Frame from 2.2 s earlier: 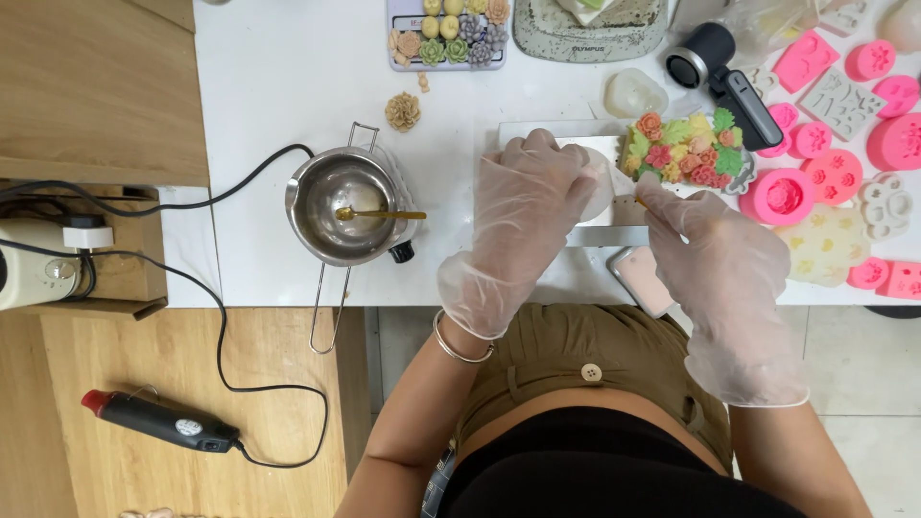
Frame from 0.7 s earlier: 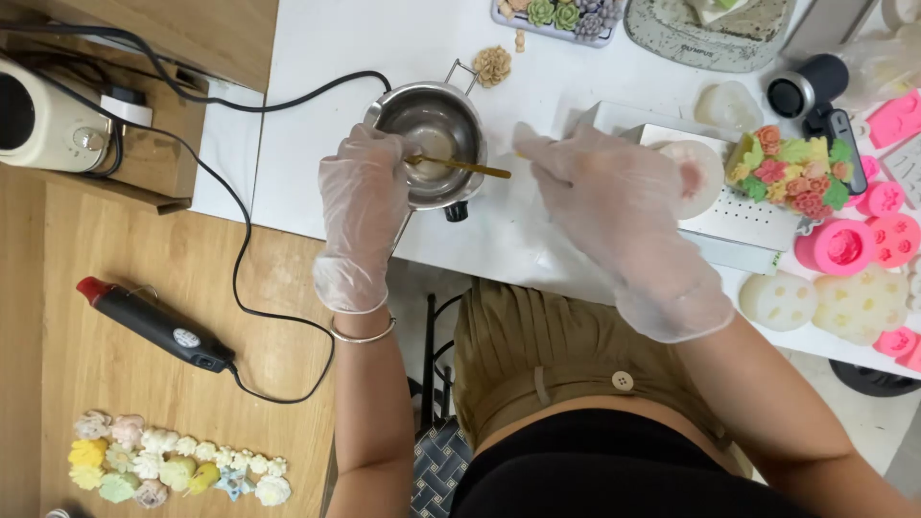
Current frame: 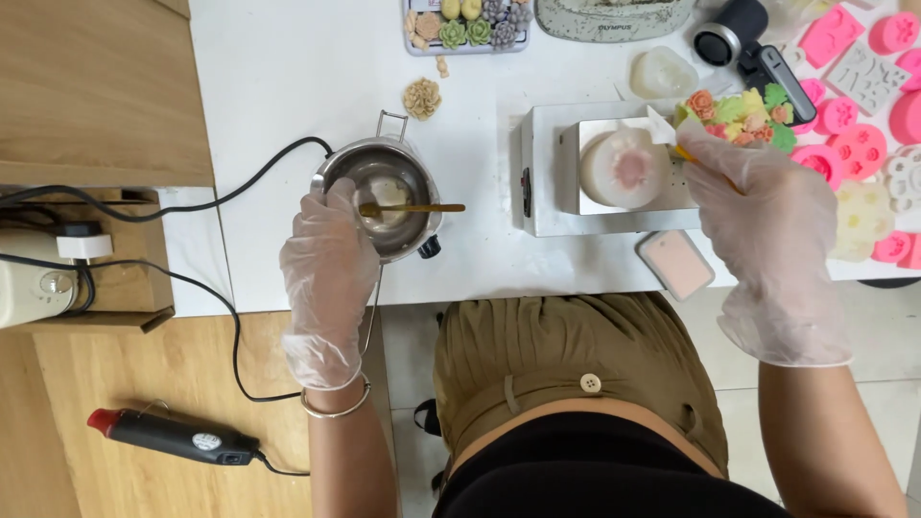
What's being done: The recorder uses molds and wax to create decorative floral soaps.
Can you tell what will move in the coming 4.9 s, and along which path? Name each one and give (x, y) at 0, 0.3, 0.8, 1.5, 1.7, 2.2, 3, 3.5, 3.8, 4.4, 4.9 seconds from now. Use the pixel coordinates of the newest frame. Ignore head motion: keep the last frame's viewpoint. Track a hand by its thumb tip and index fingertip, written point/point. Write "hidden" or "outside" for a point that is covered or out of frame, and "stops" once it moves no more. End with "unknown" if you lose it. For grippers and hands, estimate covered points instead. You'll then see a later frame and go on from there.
yellow-handled craft knife: (686, 155) (681, 143) (665, 149) (675, 152) (675, 155) (676, 159) (746, 133) (724, 151) (549, 214) (381, 249) (475, 234)
left hand: (364, 211)/(348, 205) (494, 212)/(454, 162) (635, 201)/(587, 120) (638, 204)/(591, 124) (639, 204)/(591, 123) (639, 203)/(586, 124) (635, 165)/(604, 157) (556, 163)/(544, 155) (389, 205)/(378, 196) (366, 217)/(362, 197) (392, 230)/(380, 228)
right hand: (687, 168)/(697, 136) (667, 163)/(671, 132) (657, 168)/(656, 136) (654, 165)/(648, 137) (637, 173)/(644, 141) (636, 171)/(639, 140) (709, 157)/(716, 117) (693, 171)/(697, 134) (552, 219)/(531, 183) (415, 240)/(397, 211) (511, 239)/(497, 207)

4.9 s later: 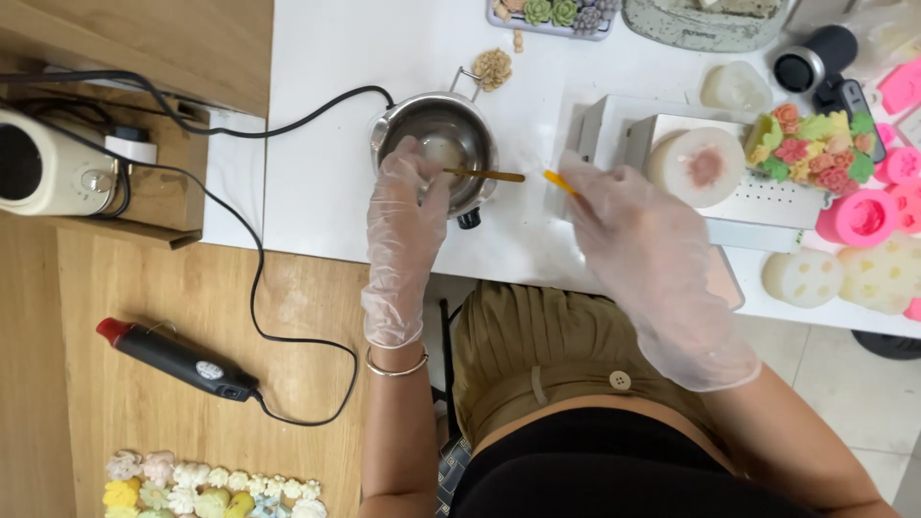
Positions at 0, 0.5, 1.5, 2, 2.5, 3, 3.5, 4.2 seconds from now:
yellow-handled craft knife: (561, 183) (750, 192) (689, 180) (656, 230) (635, 263) (644, 260) (751, 284) (751, 284)
left hand: (449, 179)/(438, 174) (649, 183)/(641, 128) (624, 166)/(621, 153) (439, 172)/(440, 152) (438, 171)/(442, 133) (491, 200)/(484, 166) (708, 251)/(740, 209) (709, 299)/(714, 278)
right hand: (573, 210)/(565, 175) (734, 226)/(746, 174) (676, 210)/(676, 174) (637, 271)/(632, 222) (635, 281)/(638, 275) (641, 281)/(644, 276) outside/(919, 264) outside

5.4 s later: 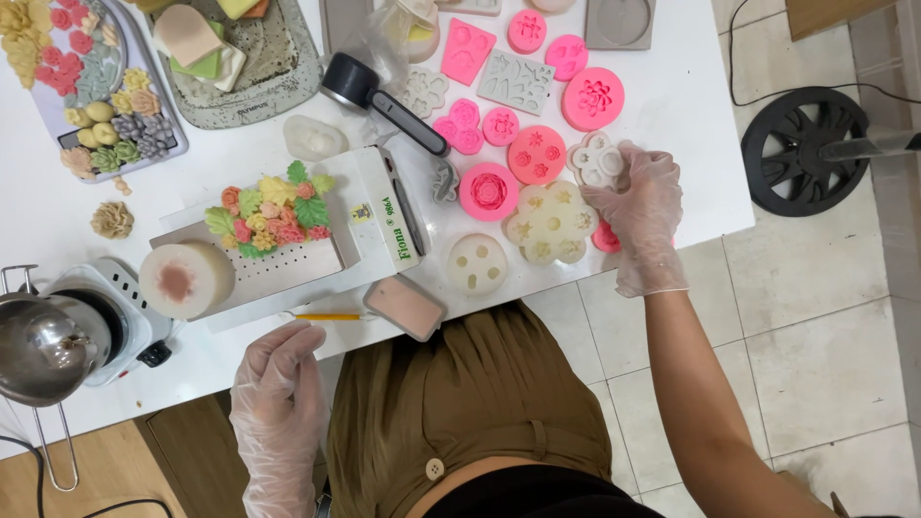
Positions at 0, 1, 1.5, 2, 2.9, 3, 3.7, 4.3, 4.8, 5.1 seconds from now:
steel melting pot: (37, 350) (37, 350) (37, 350) (37, 350) (37, 350) (37, 350) (37, 350) (37, 350) (68, 349) (41, 357)
white multi-cavity flower mold: (597, 161) (652, 159) (627, 150) (644, 151) (644, 151) (644, 151) (644, 151) hidden hidden hidden
small pale grey blossom mold: (422, 91) (422, 91) (422, 91) (422, 91) (422, 91) (422, 91) (429, 82) (82, 502) (109, 408) (55, 426)
left hand: (306, 352)/(317, 333) (319, 351)/(328, 340) (421, 352)/(408, 344) (432, 334)/(437, 303) (428, 354)/(422, 333) (424, 356)/(419, 335) (360, 359)/(350, 345) (58, 472)/(73, 449) (50, 440)/(108, 399) (48, 426)/(111, 415)
right hand: (584, 196)/(624, 149) (655, 176)/(681, 145) (641, 165)/(660, 142) (606, 208)/(605, 207) (511, 67)/(505, 53) (487, 61)/(486, 45) (459, 73)/(475, 64) (289, 391)/(310, 347) (258, 331)/(246, 315) (230, 324)/(215, 298)

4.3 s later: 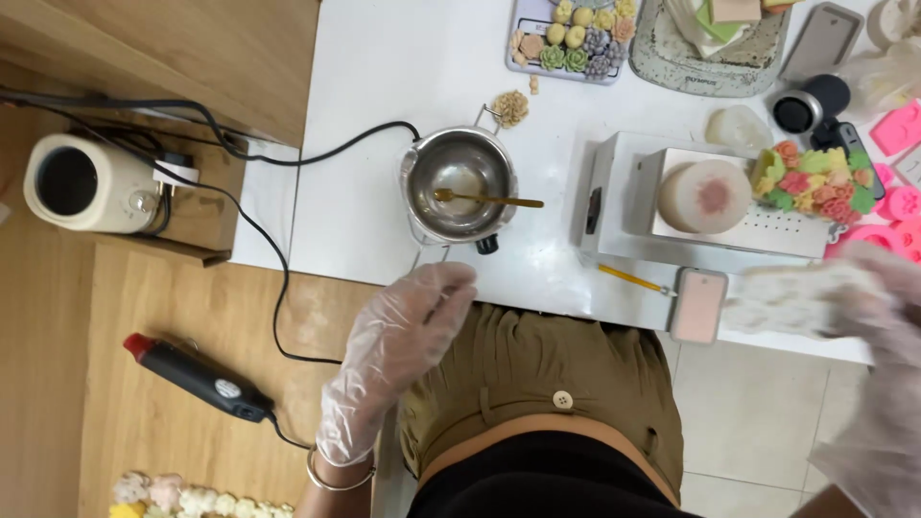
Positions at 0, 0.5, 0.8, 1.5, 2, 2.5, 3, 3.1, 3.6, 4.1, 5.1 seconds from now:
steel melting pot: (459, 186) (425, 189) (400, 187) (412, 187) (414, 188) (414, 192) (418, 192) (415, 190) (401, 186) (403, 190) (415, 193)
gold spoon: (489, 199) (489, 199) (489, 199) (392, 196) (467, 205) (461, 206) (478, 215) (489, 220) (551, 262) (528, 265) (463, 215)
small pale grey blossom mold: (784, 299) (496, 253) (459, 245) stops
left hand: (475, 292)/(474, 278) (389, 268)/(397, 256) (383, 255)/(411, 271) (402, 267)/(409, 291) (400, 268)/(405, 289) (394, 273)/(396, 285) (398, 275)/(400, 291) (397, 273)/(399, 290) (389, 268)/(391, 287) (389, 272)/(391, 289) (396, 274)/(395, 286)
right hand: (810, 289)/(832, 257) (540, 249)/(526, 231) (509, 233)/(504, 203) (426, 179)/(416, 182) (518, 185)/(498, 196) (504, 187)/(488, 199) (526, 199)/(505, 211) (544, 208)/(521, 218) (600, 255)/(578, 261) (559, 255)/(545, 264) (506, 207)/(490, 213)

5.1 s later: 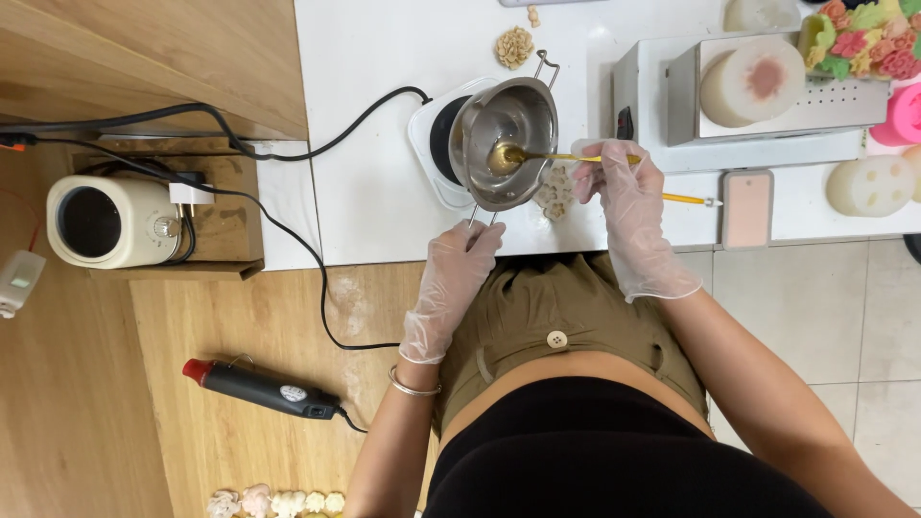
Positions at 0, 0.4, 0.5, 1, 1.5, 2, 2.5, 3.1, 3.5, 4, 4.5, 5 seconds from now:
gold spoon: (568, 157) (565, 165) (564, 168) (600, 178) (625, 205) (610, 210) (617, 176) (582, 164) (573, 171) (618, 183) (618, 210) (607, 213)
right hand: (614, 143)/(590, 154) (613, 147)/(589, 158) (612, 148)/(588, 160) (654, 165)/(628, 176) (676, 195)/(651, 202) (642, 203)/(624, 212) (673, 171)/(639, 179) (627, 152)/(600, 160) (618, 159)/(597, 165) (672, 175)/(645, 182) (659, 199)/(638, 209) (626, 218)/(610, 217)

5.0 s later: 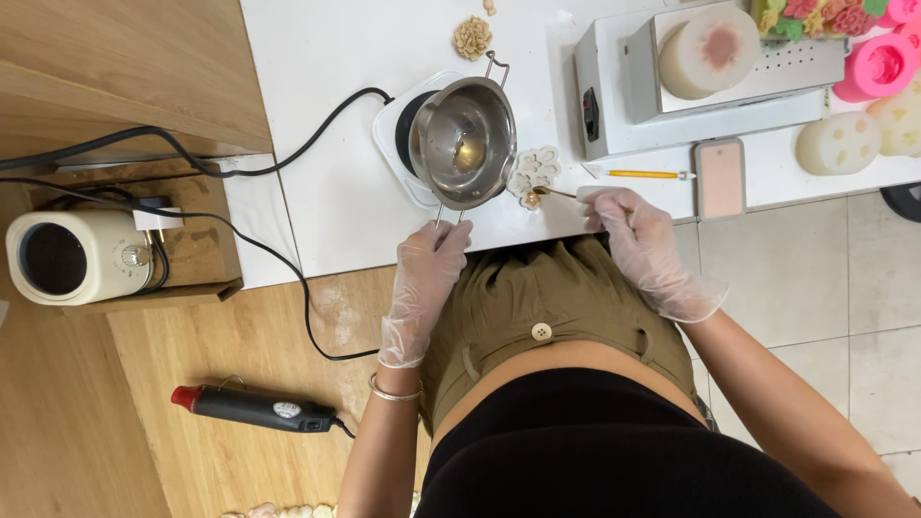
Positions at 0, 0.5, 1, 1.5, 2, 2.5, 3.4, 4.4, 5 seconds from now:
steel melting pot: (463, 142) (489, 146) (496, 147) (466, 143) (463, 145) (468, 144) (489, 147) (467, 143) (472, 149)
gold spoon: (580, 199) (556, 155) (555, 161) (602, 182) (593, 193) (594, 188) (548, 159) (603, 180) (585, 189)
left hand: (468, 225)/(465, 244) (485, 230)/(474, 244) (488, 229)/(476, 241) (469, 225)/(462, 241) (467, 227)/(460, 244) (470, 226)/(463, 241) (485, 228)/(473, 240) (468, 224)/(460, 239) (472, 228)/(462, 244)
right hand: (599, 202)/(584, 202) (602, 142)/(578, 154) (604, 144)/(582, 154) (652, 168)/(628, 176) (630, 178)/(609, 191) (625, 180)/(602, 190) (595, 143)/(572, 152) (648, 169)/(625, 177) (604, 201)/(593, 200)

